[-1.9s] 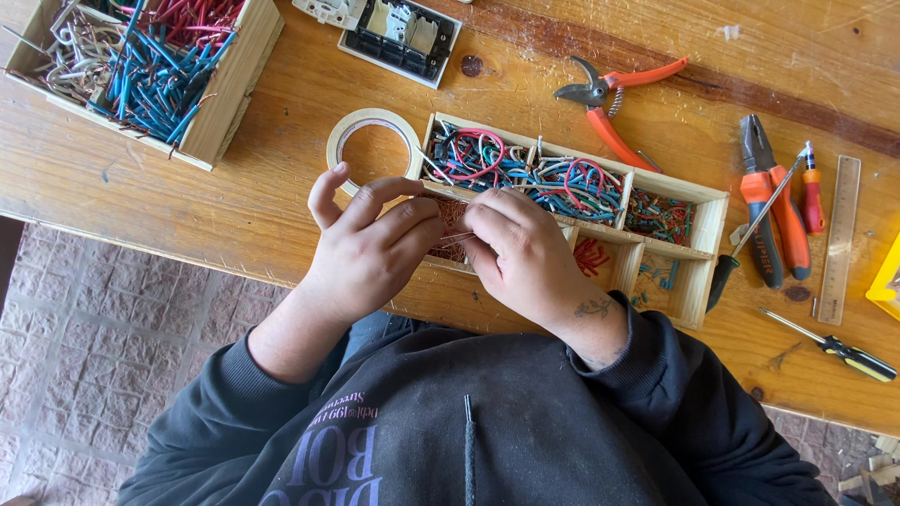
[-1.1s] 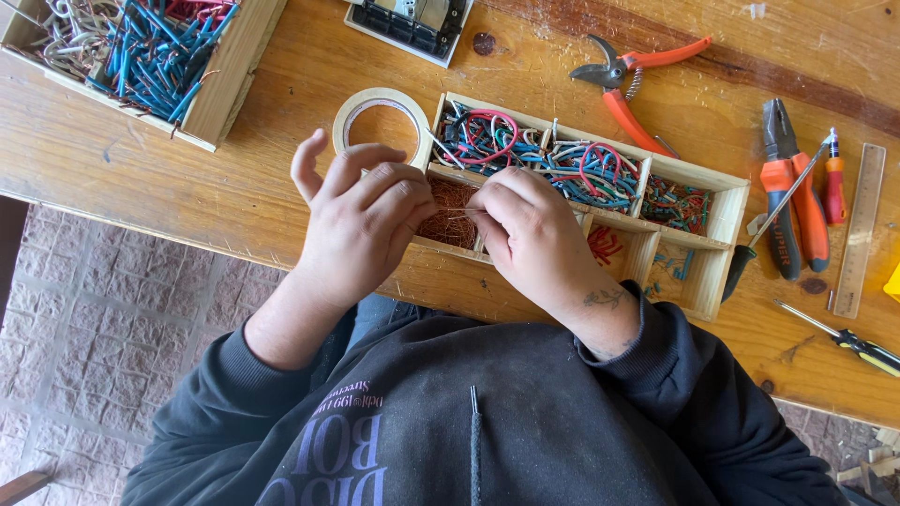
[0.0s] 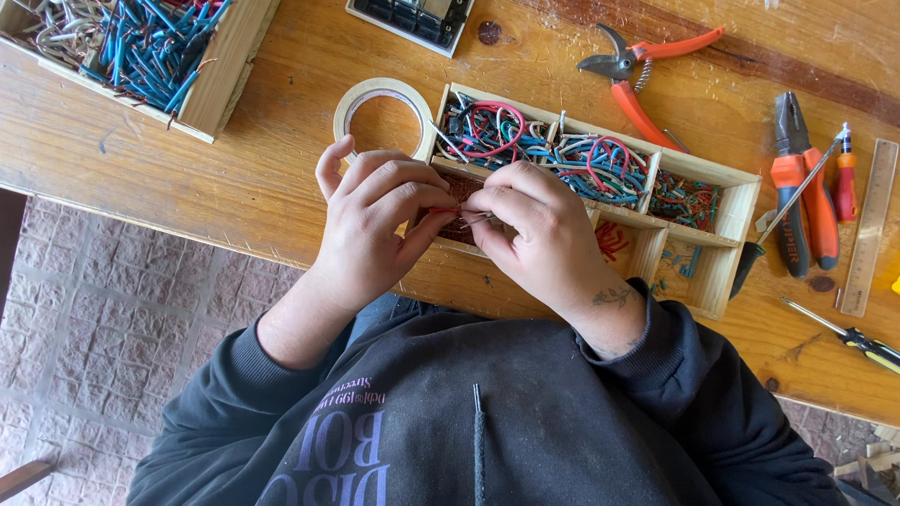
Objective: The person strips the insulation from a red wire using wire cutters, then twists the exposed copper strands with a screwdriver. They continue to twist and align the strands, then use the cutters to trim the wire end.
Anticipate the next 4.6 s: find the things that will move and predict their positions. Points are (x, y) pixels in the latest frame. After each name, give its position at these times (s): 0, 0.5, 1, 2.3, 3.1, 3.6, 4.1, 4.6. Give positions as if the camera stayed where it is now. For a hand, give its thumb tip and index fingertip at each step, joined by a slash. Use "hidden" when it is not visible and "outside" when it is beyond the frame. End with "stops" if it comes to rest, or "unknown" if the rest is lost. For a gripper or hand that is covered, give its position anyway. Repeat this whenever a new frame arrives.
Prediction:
short red wire with copper strands: (450, 208) (450, 210) hidden (460, 210) (461, 206) (464, 212) (468, 219) hidden
small red insulation piece: hidden hidden hidden hidden (477, 203) (480, 208) (547, 217) (612, 226)
metal tweezers: (478, 215) (477, 205) (486, 222) (503, 209) (510, 206) (510, 211) (504, 227) (659, 228)
left hand: (459, 208)/(447, 204) (442, 198)/(435, 205) (440, 214)/(435, 216) (474, 212)/(465, 199) (463, 201)/(452, 207) (444, 199)/(452, 199) (474, 215)/(463, 215) (480, 220)/(481, 216)
right hand: (471, 207)/(466, 207) (475, 201)/(472, 197) (474, 208)/(466, 203) (486, 199)/(479, 198) (492, 199)/(486, 195) (488, 202)/(486, 198) (488, 225)/(479, 204) (622, 220)/(623, 223)

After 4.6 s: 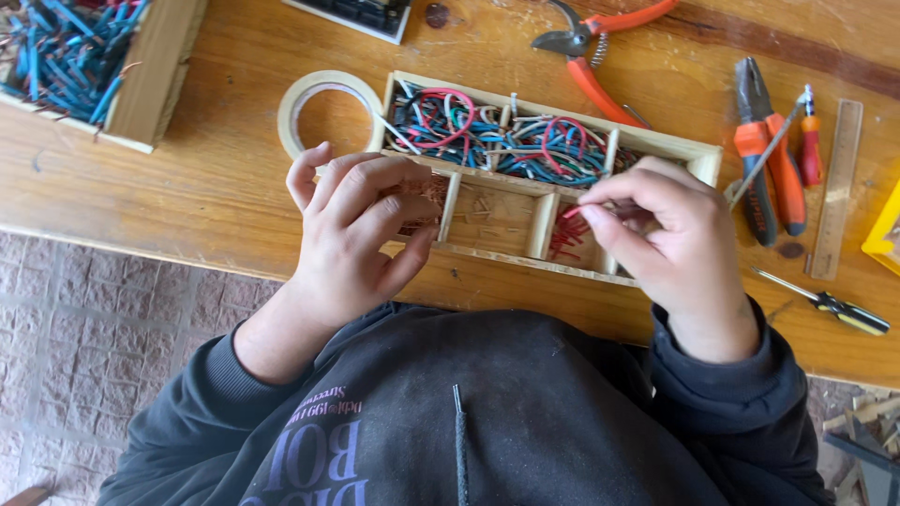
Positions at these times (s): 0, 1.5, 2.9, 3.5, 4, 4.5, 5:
short red wire with copper strands: hidden hidden hidden (448, 206) (421, 209) stops
metal tweezers: (619, 209) (684, 179) (749, 157) (547, 151) (475, 146) (464, 168) (455, 187)
left hand: (433, 215)/(435, 211) (453, 178)/(453, 178) (501, 181)/(501, 179) (448, 218)/(453, 181) (417, 202)/(418, 199) (404, 202)/(406, 204) (409, 189)/(409, 199)
right hand: (582, 204)/(583, 207) (695, 179)/(691, 172) (760, 147)/(762, 148) (553, 131)/(555, 128) (471, 136)/(473, 131) (488, 142)/(467, 168) (424, 204)/(438, 203)

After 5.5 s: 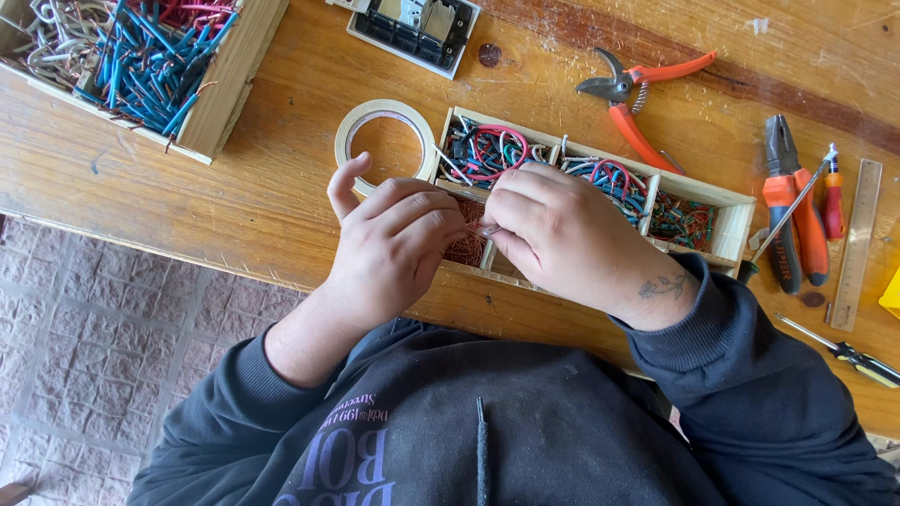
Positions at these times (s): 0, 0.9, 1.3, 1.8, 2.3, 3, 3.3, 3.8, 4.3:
metal tweezers: (489, 229) (614, 168) (657, 147) (661, 127) (578, 132) (550, 154) (546, 174) stops
orange-handled spring cutters: (629, 87) (629, 87) (629, 87) (629, 87) (629, 87) (629, 87) (631, 89) (659, 68) (569, 307)
left hand: (455, 217)/(465, 225) (461, 216)/(460, 232) (458, 220)/(459, 224) (453, 220)/(453, 229) (461, 225)/(459, 229) (467, 230)/(462, 229) (461, 226)/(458, 230) (453, 216)/(449, 222) (455, 228)/(463, 233)
right hand: (489, 224)/(501, 225) (679, 105)/(654, 98) (670, 151)/(670, 154) (657, 129)/(661, 117) (586, 128)/(592, 114) (552, 150)/(549, 146) (650, 76)/(636, 70) (660, 140)/(677, 53) (641, 342)/(563, 305)

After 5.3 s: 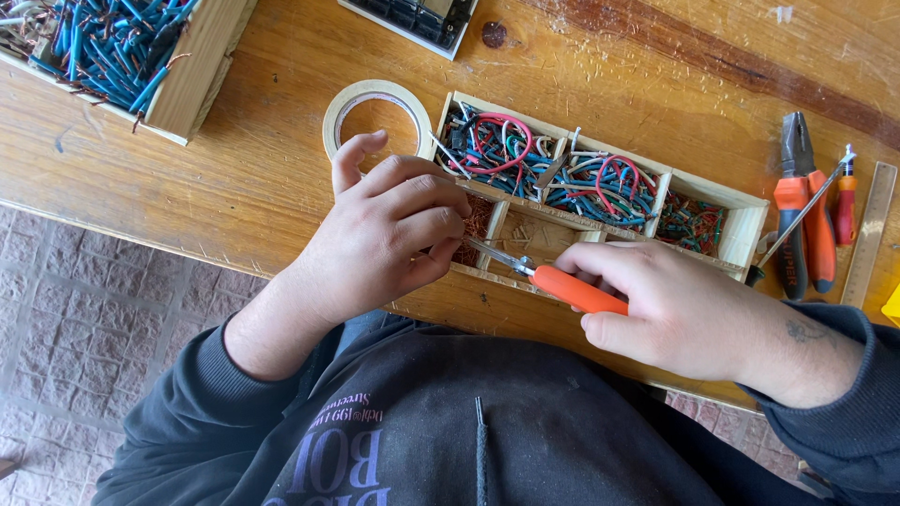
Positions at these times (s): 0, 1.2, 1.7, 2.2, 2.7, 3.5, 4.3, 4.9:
left hand: (455, 219)/(455, 236) (454, 220)/(455, 234) (464, 223)/(457, 237) (461, 217)/(455, 233) (466, 220)/(459, 233) (459, 210)/(462, 223) (474, 229)/(469, 218) (474, 222)/(467, 223)
right hand: (588, 324)/(581, 302) (581, 322)/(572, 298) (581, 323)/(571, 297) (580, 320)/(568, 293) (578, 321)/(566, 289) (579, 314)/(566, 283) (574, 312)/(562, 281) (572, 315)/(559, 280)

